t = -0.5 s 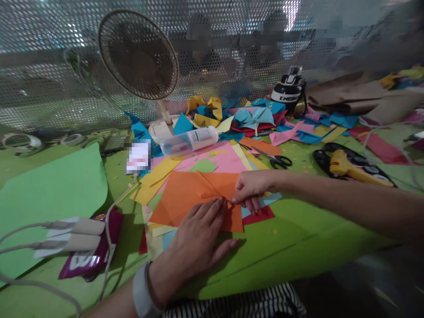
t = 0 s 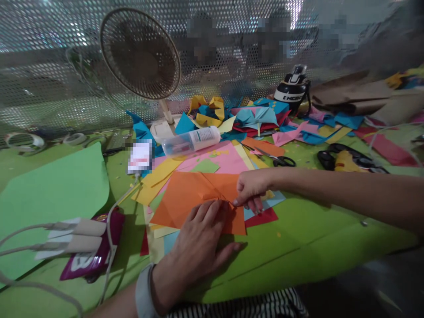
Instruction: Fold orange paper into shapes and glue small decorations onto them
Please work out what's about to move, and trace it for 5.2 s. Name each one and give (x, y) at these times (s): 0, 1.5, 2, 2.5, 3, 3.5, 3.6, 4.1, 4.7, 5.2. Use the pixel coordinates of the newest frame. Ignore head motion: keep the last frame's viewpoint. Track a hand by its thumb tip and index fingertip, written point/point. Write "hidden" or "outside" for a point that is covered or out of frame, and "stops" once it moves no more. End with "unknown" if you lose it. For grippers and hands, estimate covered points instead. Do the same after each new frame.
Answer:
left hand: (243, 248)/(235, 212) (240, 243)/(233, 207) (239, 243)/(233, 208) (239, 244)/(232, 208) (238, 245)/(230, 209) (240, 247)/(231, 209) (241, 246)/(230, 207) (240, 244)/(226, 208) (240, 244)/(229, 209) (239, 243)/(230, 224)
right hand: (228, 209)/(247, 209) (236, 211)/(250, 202) (233, 209)/(258, 204) (240, 239)/(233, 208) (238, 248)/(238, 216) (242, 244)/(236, 214) (242, 244)/(236, 215) (241, 245)/(235, 213) (238, 243)/(238, 217) (238, 244)/(238, 217)

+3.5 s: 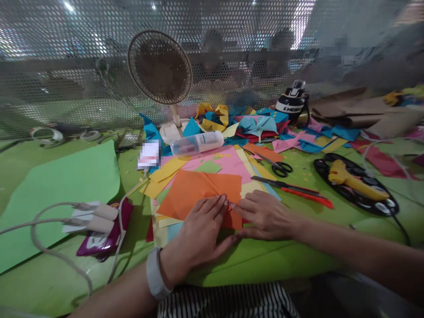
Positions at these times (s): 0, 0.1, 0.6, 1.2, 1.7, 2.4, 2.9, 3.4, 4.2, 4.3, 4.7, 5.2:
small folded orange paper piece: (222, 194) (223, 194) (220, 196) (219, 194) (220, 196) (221, 196) (221, 196) (222, 200) (229, 194) (231, 191) (233, 186) (236, 171)
left hand: (237, 238)/(230, 206) (237, 238)/(229, 203) (236, 237)/(225, 205) (236, 237)/(228, 205) (235, 236)/(229, 220) (239, 240)/(229, 222) (238, 247)/(228, 223) (229, 256)/(225, 231) (229, 196)/(227, 197) (228, 190)/(228, 194) (227, 182)/(228, 183) (239, 197)/(245, 177)
right hand: (238, 237)/(234, 211) (238, 237)/(234, 212) (237, 238)/(233, 210) (235, 236)/(236, 214) (234, 236)/(236, 214) (235, 233)/(236, 214) (235, 232)/(236, 213) (236, 232)/(235, 213) (242, 202)/(239, 197) (243, 196)/(242, 194) (242, 188)/(247, 201) (244, 194)/(246, 198)

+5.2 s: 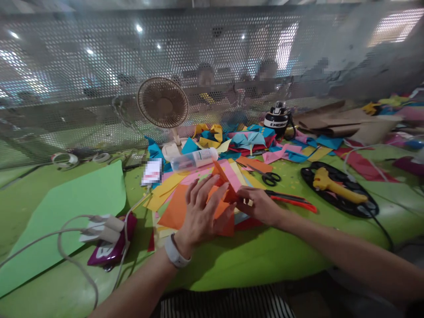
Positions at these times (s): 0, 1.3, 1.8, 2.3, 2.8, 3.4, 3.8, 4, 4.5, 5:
small folded orange paper piece: (225, 183) (235, 201) (236, 201) (236, 206) (232, 201) (213, 191) (213, 199) (212, 208) stops
left hand: (228, 205)/(230, 187) (231, 204)/(235, 206) (230, 204)/(234, 212) (231, 205)/(233, 214) (227, 200)/(228, 209) (213, 189)/(211, 192) (212, 196)/(209, 197) (211, 202)/(207, 203) (213, 203)/(208, 204) (209, 210)/(208, 202)
right hand: (235, 203)/(237, 207) (241, 194)/(237, 197) (239, 196)/(233, 196) (241, 195)/(237, 198) (238, 194)/(235, 196) (237, 216)/(223, 206) (227, 223)/(214, 222) (227, 227)/(216, 227) (227, 229)/(220, 229) (228, 233)/(222, 233)

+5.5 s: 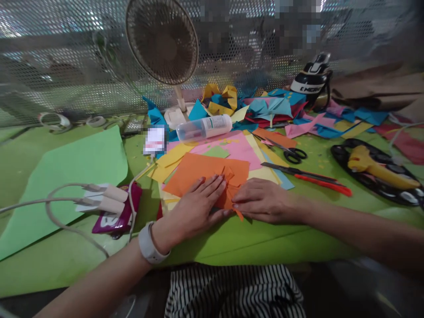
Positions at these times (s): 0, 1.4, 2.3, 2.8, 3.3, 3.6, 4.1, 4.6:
right hand: (245, 215)/(236, 213) (230, 194)/(228, 179) (230, 195)/(226, 179) (239, 206)/(230, 198) (240, 212)/(230, 200) (239, 210)/(230, 198) (239, 211)/(230, 199) (239, 211)/(232, 196)

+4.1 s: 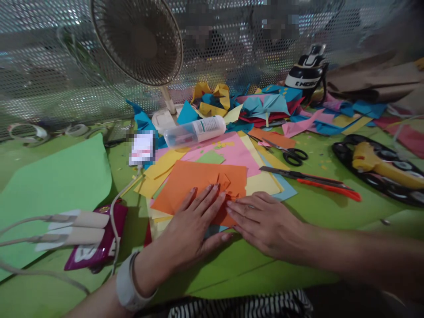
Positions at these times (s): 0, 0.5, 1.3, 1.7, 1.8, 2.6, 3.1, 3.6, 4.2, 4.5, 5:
small folded orange paper piece: (227, 188) (225, 191) (224, 192) (228, 194) (227, 195) (231, 204) (231, 198) (234, 201) (232, 199) (222, 191) (210, 173)
left hand: (228, 239)/(226, 197) (234, 239)/(226, 198) (232, 242)/(227, 199) (229, 241)/(228, 200) (229, 243)/(227, 199) (233, 249)/(226, 199) (259, 280)/(246, 212) (247, 266)/(236, 211) (234, 213)/(231, 211) (218, 211)/(222, 209) (213, 214)/(222, 208)
right hand: (238, 228)/(228, 214) (238, 230)/(230, 211) (235, 240)/(225, 217) (235, 255)/(228, 215) (235, 255)/(230, 215) (241, 260)/(235, 212) (241, 257)/(233, 209) (242, 258)/(234, 211) (252, 219)/(243, 202) (251, 180)/(241, 166) (229, 166)/(219, 158)

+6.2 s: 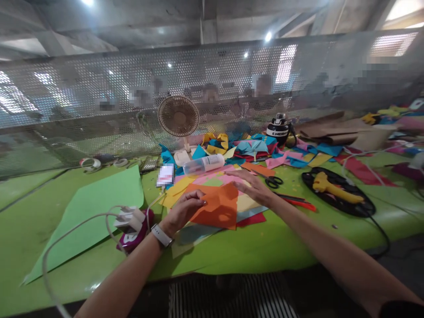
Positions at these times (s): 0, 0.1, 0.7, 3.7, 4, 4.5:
small folded orange paper piece: (216, 194) (217, 196) (218, 200) (206, 206) stops
yellow hot glue gun: (335, 188) (335, 188) (335, 188) hidden (229, 207) (227, 208)
left hand: (204, 203)/(202, 200) (204, 207)/(202, 206) (209, 203)/(209, 204) (206, 214)/(207, 207) stops
right hand: (234, 185)/(226, 176) (231, 189)/(227, 190) (226, 196)/(228, 197) unknown

